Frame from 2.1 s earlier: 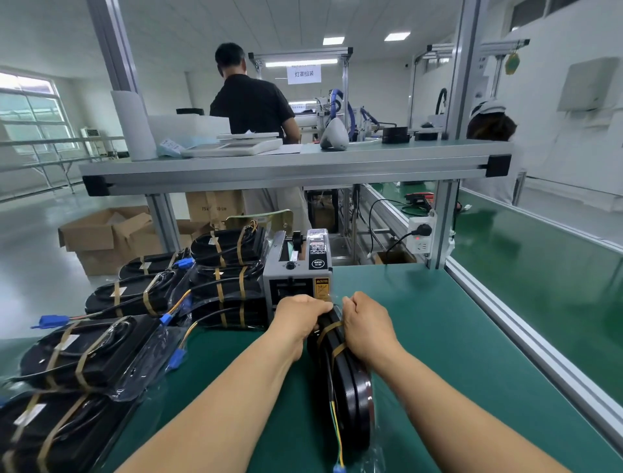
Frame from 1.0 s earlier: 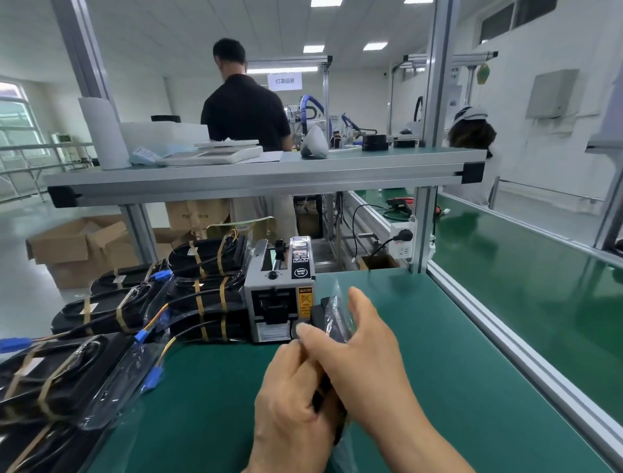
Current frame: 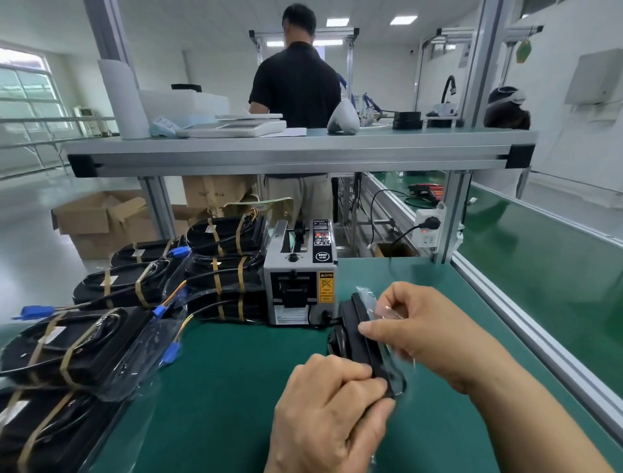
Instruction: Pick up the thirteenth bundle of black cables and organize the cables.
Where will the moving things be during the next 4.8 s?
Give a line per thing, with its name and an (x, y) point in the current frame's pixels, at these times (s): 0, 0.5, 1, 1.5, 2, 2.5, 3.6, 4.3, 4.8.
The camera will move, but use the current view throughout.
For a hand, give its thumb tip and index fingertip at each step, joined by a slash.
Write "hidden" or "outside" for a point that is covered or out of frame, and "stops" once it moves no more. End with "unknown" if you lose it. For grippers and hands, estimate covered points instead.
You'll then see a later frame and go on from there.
black lamp unit with banded cable and clear film: (361, 356) (362, 357) (356, 361) (365, 365) (358, 363) (349, 369) (347, 372) stops
left hand: (391, 392)/(383, 384) (375, 358)/(375, 355) (290, 289)/(297, 294) (294, 284)/(294, 286) (306, 285)/(305, 293) (347, 325)/(340, 329) (349, 335)/(344, 342) (348, 330)/(340, 342) (344, 330)/(338, 327)
right hand: (355, 322)/(380, 320) (371, 307)/(385, 319) (372, 315)/(382, 324) (378, 320)/(391, 334) (366, 324)/(379, 330) (357, 330)/(365, 328) (355, 367)/(356, 332) (353, 369)/(357, 335) (348, 367)/(350, 333)

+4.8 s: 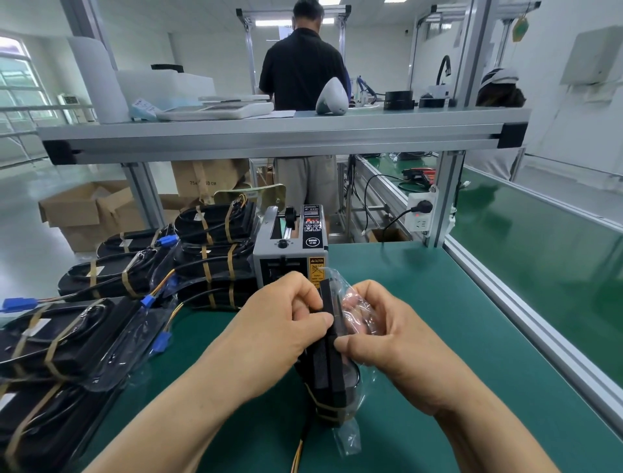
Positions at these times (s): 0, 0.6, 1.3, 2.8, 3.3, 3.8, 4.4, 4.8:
black lamp unit with banded cable and clear film: (330, 355) (337, 353) (334, 354) (339, 349) (333, 344) (335, 348) (317, 357) (316, 359)
left hand: (331, 314)/(324, 312) (338, 337)/(326, 309) (338, 301)/(324, 308) (332, 320)/(331, 273) (326, 348)/(327, 281) (329, 365)/(323, 289) (325, 406)/(320, 330) (324, 424)/(316, 343)
right hand: (333, 350)/(336, 317) (348, 351)/(344, 317) (349, 351)/(342, 316) (343, 340)/(337, 308) (341, 344)/(344, 316) (341, 356)/(354, 329) (340, 392)/(356, 390) (339, 381)/(360, 375)

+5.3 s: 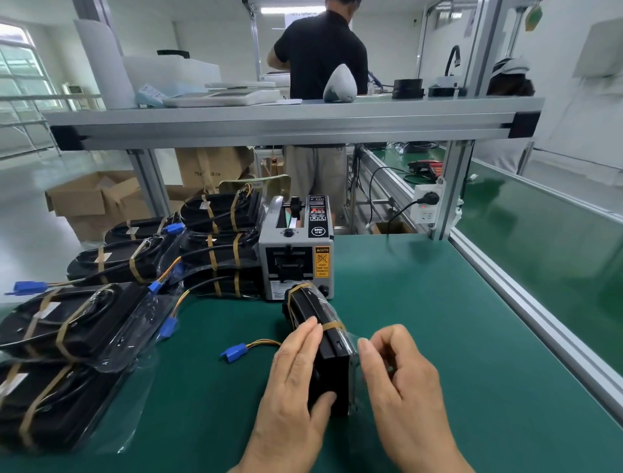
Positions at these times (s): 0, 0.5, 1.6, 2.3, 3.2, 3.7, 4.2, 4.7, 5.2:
black lamp unit with banded cable and clear film: (322, 347) (325, 343) (333, 336) (330, 344) (327, 349) stops
left hand: (332, 407)/(322, 328) (333, 372)/(329, 321) (285, 261)/(287, 262) (321, 311)/(320, 323) (338, 337)/(334, 344) (336, 336)/(334, 339) (339, 342)/(335, 349) (339, 340)/(335, 348) (339, 339)/(329, 349)

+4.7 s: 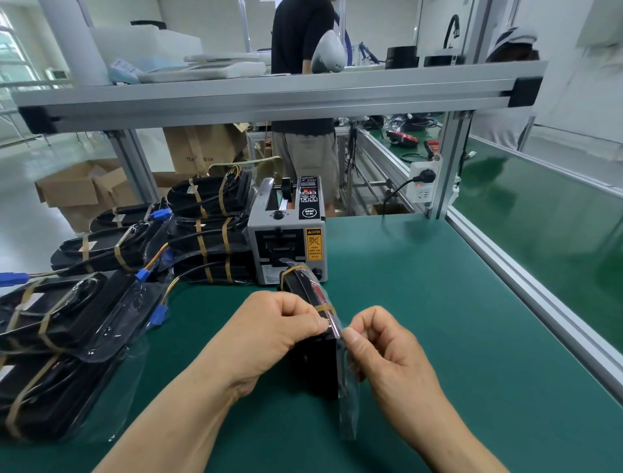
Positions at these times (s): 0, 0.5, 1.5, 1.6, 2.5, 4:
left hand: (329, 323)/(325, 332) (329, 322)/(319, 333) (322, 307)/(310, 308) (326, 309)/(312, 308) (320, 307)/(308, 304) (326, 330)/(312, 307)
right hand: (342, 333)/(348, 344) (341, 333)/(347, 345) (336, 331)/(346, 348) (336, 331)/(347, 348) (338, 330)/(348, 347) (331, 339)/(346, 346)

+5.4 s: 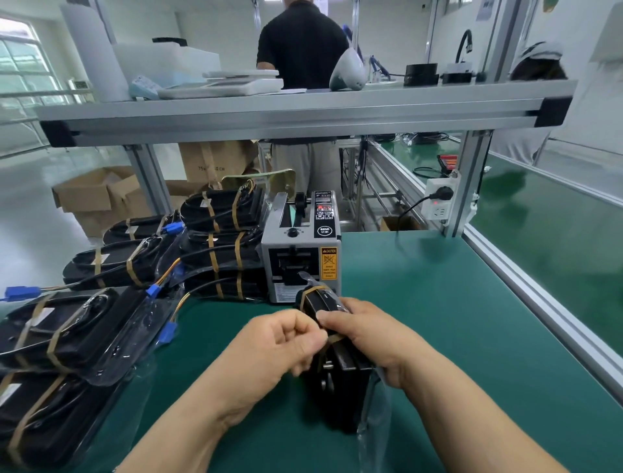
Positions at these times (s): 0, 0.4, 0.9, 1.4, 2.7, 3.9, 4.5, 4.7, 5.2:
left hand: (332, 339)/(324, 345) (317, 285)/(323, 274) (326, 278)/(328, 277) (287, 271)/(296, 276) (292, 263)/(289, 265) (330, 285)/(326, 293) (330, 286)/(323, 295) stops
right hand: (316, 318)/(315, 325) (310, 317)/(308, 316) (300, 321)/(308, 322) (316, 312)/(318, 315) (334, 308)/(331, 313) (352, 285)/(353, 300) (349, 286)/(350, 302) stops

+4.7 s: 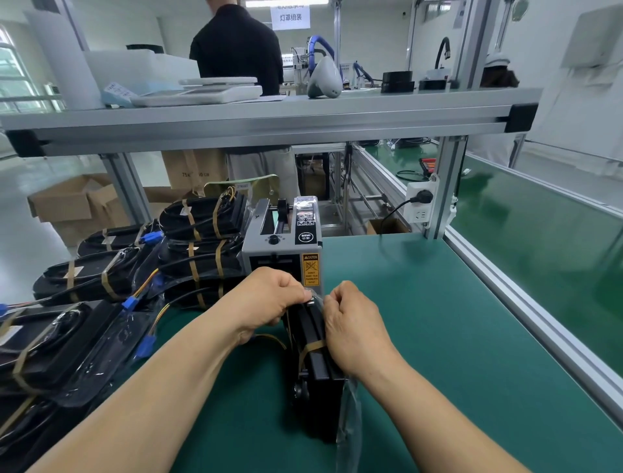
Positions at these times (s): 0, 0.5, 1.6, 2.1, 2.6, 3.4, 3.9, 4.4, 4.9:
black lamp unit with banded cable and clear film: (317, 364) (316, 364) (316, 364) (316, 363) (315, 363) (316, 364) (309, 368) (315, 397) outside
left hand: (311, 292)/(303, 302) (309, 292)/(301, 303) (311, 289)/(301, 288) (318, 300)/(305, 292) (307, 285)/(297, 295) (312, 308)/(305, 292) (285, 326)/(294, 297) (264, 370)/(283, 364) (138, 471)/(187, 420)
right hand: (326, 296)/(330, 307) (326, 293)/(328, 308) (325, 293)/(328, 306) (326, 293)/(328, 307) (326, 293)/(327, 308) (330, 292)/(330, 307) (269, 311)/(312, 300) (292, 386)/(292, 345) outside/(150, 321)

